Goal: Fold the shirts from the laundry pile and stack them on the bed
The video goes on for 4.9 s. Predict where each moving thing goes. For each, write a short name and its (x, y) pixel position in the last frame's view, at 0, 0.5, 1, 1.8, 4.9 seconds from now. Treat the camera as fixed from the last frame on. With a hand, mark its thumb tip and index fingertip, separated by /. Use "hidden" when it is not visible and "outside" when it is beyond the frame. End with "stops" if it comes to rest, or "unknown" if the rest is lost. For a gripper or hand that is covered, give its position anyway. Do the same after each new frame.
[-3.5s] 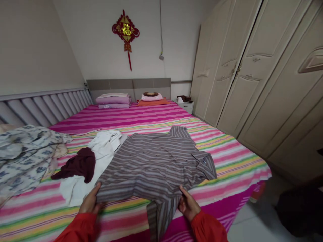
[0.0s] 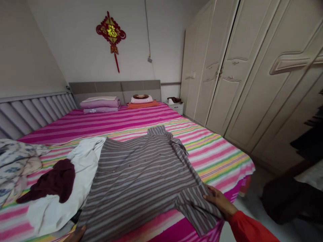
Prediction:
grey striped short-sleeved shirt: (141, 178) (144, 173) (146, 173) (149, 174) (155, 164)
right hand: (203, 194)/(199, 185) (190, 153)/(192, 158) (192, 144)/(192, 145) (186, 169)/(185, 163) (184, 168)/(188, 165)

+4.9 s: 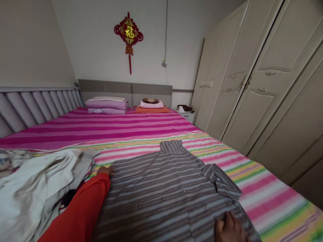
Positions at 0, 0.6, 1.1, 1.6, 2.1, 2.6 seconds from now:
grey striped short-sleeved shirt: (169, 195) (166, 205) stops
left hand: (115, 165)/(113, 169) (182, 177)/(180, 167) (132, 168)/(129, 162) (180, 199)/(174, 186) (90, 224)/(87, 212) outside

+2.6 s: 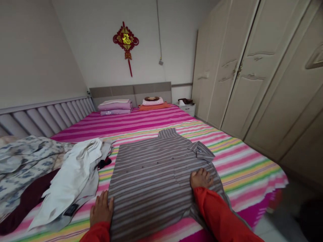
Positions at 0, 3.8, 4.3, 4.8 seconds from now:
grey striped short-sleeved shirt: (157, 175) (160, 181) (160, 181) (163, 179)
right hand: (196, 172)/(202, 168) (224, 229)/(221, 230) outside/(221, 236) outside

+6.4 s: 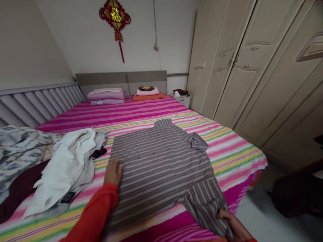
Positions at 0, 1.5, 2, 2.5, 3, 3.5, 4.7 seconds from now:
grey striped short-sleeved shirt: (157, 165) (152, 159) (151, 150) (152, 151) (155, 156) (155, 159) (155, 159)
right hand: (214, 214)/(213, 211) (212, 161)/(210, 160) (184, 132)/(181, 134) (201, 152)/(205, 156) (200, 159)/(206, 160) (183, 168)/(182, 161) (175, 158)/(175, 152)

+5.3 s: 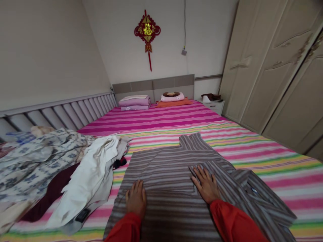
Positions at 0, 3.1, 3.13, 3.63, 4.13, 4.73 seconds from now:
grey striped short-sleeved shirt: (179, 188) (184, 194) (183, 193) (180, 196) (178, 198) (175, 194)
left hand: (142, 189)/(143, 181) (126, 176)/(124, 181) (126, 175)/(124, 182) (125, 170)/(124, 172) (124, 179)/(125, 176) (153, 181)/(153, 172)

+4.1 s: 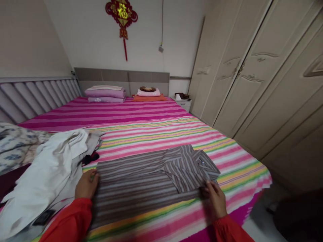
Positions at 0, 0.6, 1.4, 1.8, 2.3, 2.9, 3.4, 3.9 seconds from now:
left hand: (97, 174)/(98, 171) (130, 171)/(129, 164) stops
right hand: (205, 180)/(206, 183) (186, 149)/(187, 151) (164, 164)/(164, 157) (182, 169)/(184, 163) (178, 192)/(174, 189) (179, 172)/(179, 165) (153, 164)/(153, 155) (187, 152)/(189, 148)

